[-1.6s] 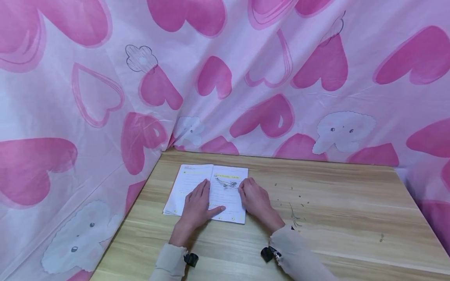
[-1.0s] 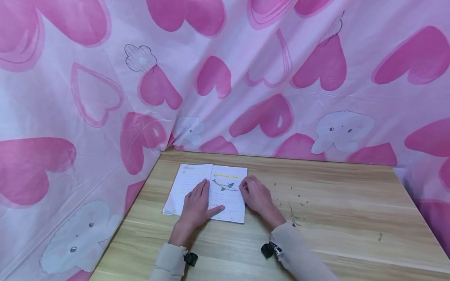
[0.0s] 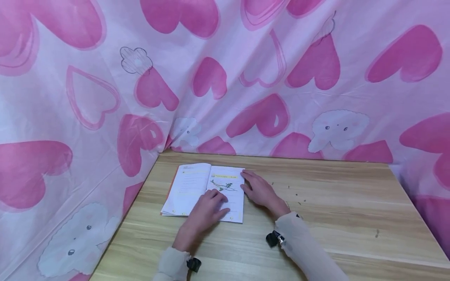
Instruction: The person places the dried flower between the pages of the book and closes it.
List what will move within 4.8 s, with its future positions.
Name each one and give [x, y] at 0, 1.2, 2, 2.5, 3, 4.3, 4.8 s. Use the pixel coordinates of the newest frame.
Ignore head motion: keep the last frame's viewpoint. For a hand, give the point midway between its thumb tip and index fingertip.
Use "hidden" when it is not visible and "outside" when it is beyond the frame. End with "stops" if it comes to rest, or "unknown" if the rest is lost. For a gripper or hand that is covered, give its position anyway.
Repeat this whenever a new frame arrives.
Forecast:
left hand: [229, 207] [236, 201] [223, 194] [202, 185] [181, 186] [199, 190] [211, 194]

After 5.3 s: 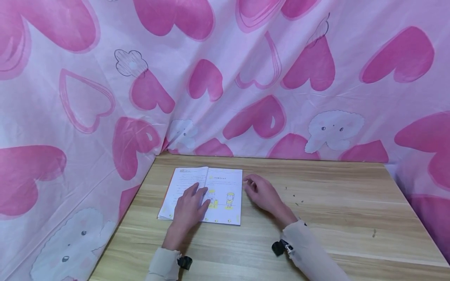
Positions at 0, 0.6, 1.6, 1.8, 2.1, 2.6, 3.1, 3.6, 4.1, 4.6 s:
thin dried sprig with narrow leaves: hidden hidden [289, 217] [282, 215] [274, 207] stops
right hand: [245, 184] [265, 192] [287, 208] [287, 209] [288, 208] [288, 209] [287, 209] stops

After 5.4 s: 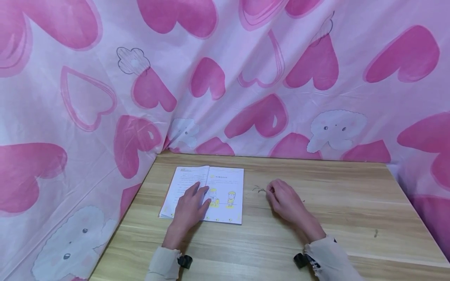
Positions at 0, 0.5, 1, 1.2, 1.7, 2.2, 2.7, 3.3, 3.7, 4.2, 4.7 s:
thin dried sprig with narrow leaves: [259, 190] [247, 186] [235, 183] [229, 184] [223, 184] [218, 187] stops
right hand: [269, 194] [256, 189] [243, 188] [238, 187] [230, 187] [226, 189] [234, 181] [241, 177] stops

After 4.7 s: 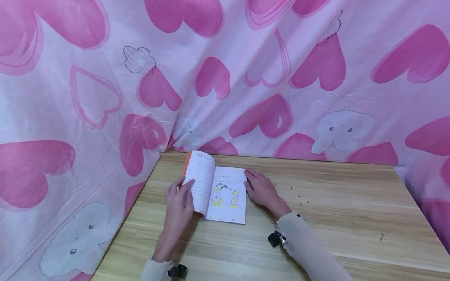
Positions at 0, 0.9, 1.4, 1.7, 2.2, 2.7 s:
orange-covered book: [212, 190] [221, 191] [224, 190] [224, 192] stops
left hand: [191, 187] [219, 189] [234, 195] [238, 198] [243, 202] [247, 208]

